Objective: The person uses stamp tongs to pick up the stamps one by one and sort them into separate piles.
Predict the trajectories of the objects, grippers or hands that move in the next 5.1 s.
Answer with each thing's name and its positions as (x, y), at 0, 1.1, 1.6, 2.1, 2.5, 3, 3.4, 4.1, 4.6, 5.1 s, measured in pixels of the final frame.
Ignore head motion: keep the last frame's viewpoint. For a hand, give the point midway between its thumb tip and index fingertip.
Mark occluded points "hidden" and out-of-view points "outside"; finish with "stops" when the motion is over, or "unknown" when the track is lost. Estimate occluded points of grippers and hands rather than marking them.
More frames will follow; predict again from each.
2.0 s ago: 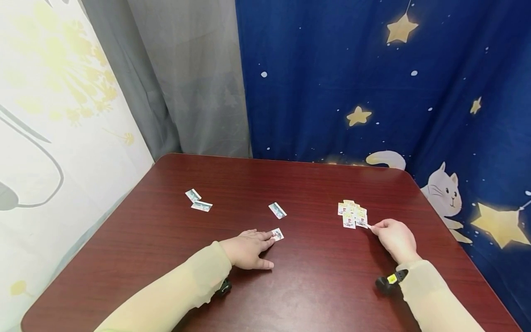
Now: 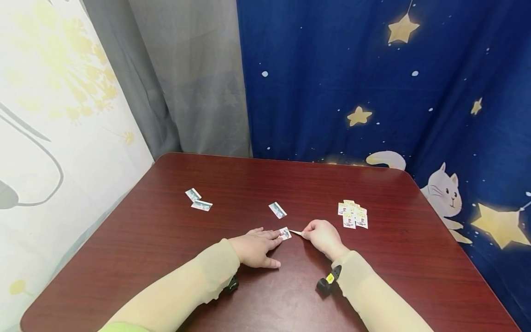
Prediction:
metal stamp tongs: (299, 233) (298, 235) (300, 237) (301, 239) (302, 241) (302, 244) (301, 243) (298, 238) stops
right hand: (299, 236) (299, 238) (301, 240) (303, 243) (304, 245) (303, 247) (302, 247) (299, 242) stops

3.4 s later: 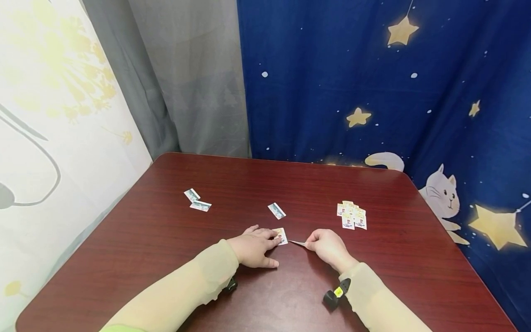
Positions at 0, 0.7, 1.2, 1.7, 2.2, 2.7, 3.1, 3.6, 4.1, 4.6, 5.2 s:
metal stamp tongs: (300, 243) (297, 239) (295, 239) (295, 238) (296, 237) (296, 238) (296, 239) (304, 238) (317, 239) (332, 237) (355, 235)
yellow and white stamp: (280, 236) (281, 236) (281, 236) (281, 237) (281, 237) (281, 237) (281, 237) (288, 237) (302, 237) (316, 236) (339, 230)
blue landscape stamp: (277, 211) (277, 211) (277, 211) (277, 211) (277, 211) (277, 211) (277, 211) (277, 211) (277, 211) (276, 213) (277, 225)
right hand: (302, 247) (298, 243) (296, 243) (296, 243) (297, 241) (298, 241) (298, 243) (306, 242) (321, 244) (336, 243) (359, 242)

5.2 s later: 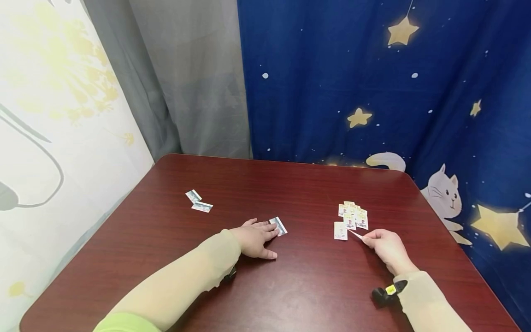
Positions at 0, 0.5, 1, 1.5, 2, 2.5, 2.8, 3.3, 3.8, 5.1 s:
metal stamp tongs: (357, 235) (370, 234) (374, 234) (377, 235) (376, 234) (371, 241) (371, 239) (345, 238) (311, 237) (293, 232)
yellow and white stamp: (340, 231) (354, 228) (357, 227) stops
blue landscape stamp: (278, 226) (278, 233) (278, 237) hidden hidden hidden hidden (280, 237) hidden (280, 234)
left hand: (274, 245) (273, 254) (272, 257) unknown
right hand: (360, 243) (373, 242) (377, 242) (382, 242) (381, 242) (377, 246) (376, 245) (349, 244) (314, 240) (295, 236)

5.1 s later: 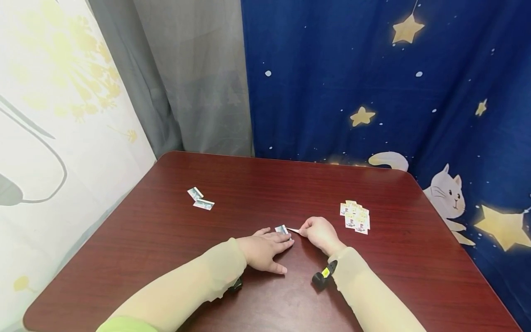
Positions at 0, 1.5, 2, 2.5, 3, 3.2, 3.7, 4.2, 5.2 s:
metal stamp tongs: (295, 231) (306, 237) (307, 240) (304, 239) (302, 231) (302, 224) (306, 212) (305, 207) (313, 209)
blue landscape stamp: (282, 232) (286, 233) (286, 234) (286, 234) (285, 225) (285, 220) (290, 207) (290, 201) (290, 201)
blue landscape stamp: (204, 205) (204, 205) (204, 205) (204, 205) (204, 205) (204, 205) (205, 204) (210, 206) (244, 219)
left hand: (285, 258) (275, 252) (277, 252) (277, 252) (270, 248) (259, 241) (217, 217) (214, 218) (244, 238)
right hand: (296, 234) (309, 241) (310, 245) (306, 243) (303, 234) (303, 228) (306, 215) (304, 210) (314, 213)

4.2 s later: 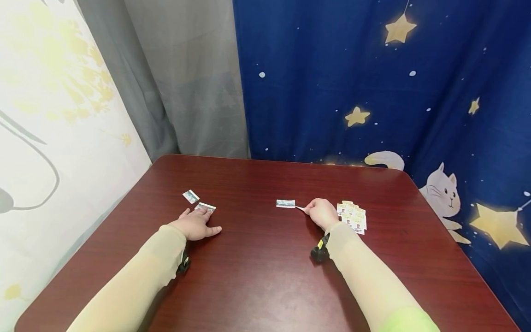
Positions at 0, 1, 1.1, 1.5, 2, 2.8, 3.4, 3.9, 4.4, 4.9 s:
metal stamp tongs: (301, 208) (309, 210) (310, 212) (309, 221) (299, 229) (294, 231) (291, 230) (294, 231) (298, 234) (300, 237)
blue landscape stamp: (205, 208) (239, 221) (241, 222) (252, 226) (268, 231) (274, 234) stops
left hand: (210, 221) (240, 240) unknown
right hand: (300, 212) (310, 214) (310, 215) (311, 225) (302, 233) (295, 235) (293, 234) (297, 236) (301, 238) (302, 241)

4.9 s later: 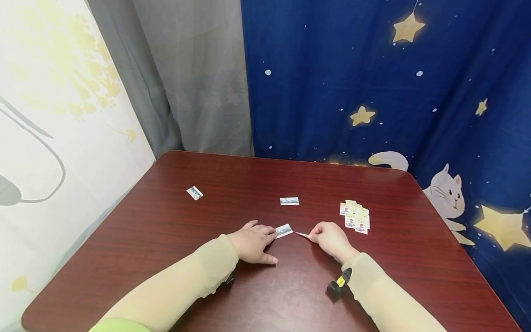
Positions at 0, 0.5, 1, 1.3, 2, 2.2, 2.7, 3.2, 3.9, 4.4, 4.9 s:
blue landscape stamp: (195, 193) (195, 193) (195, 193) (195, 193) (195, 193) (195, 193) (195, 193) (195, 193) (195, 193) (195, 193) (209, 198)
left hand: (272, 249) (274, 249) (275, 250) (275, 251) (276, 250) (276, 250) (276, 250) (264, 242) (217, 207) (205, 203) (215, 209)

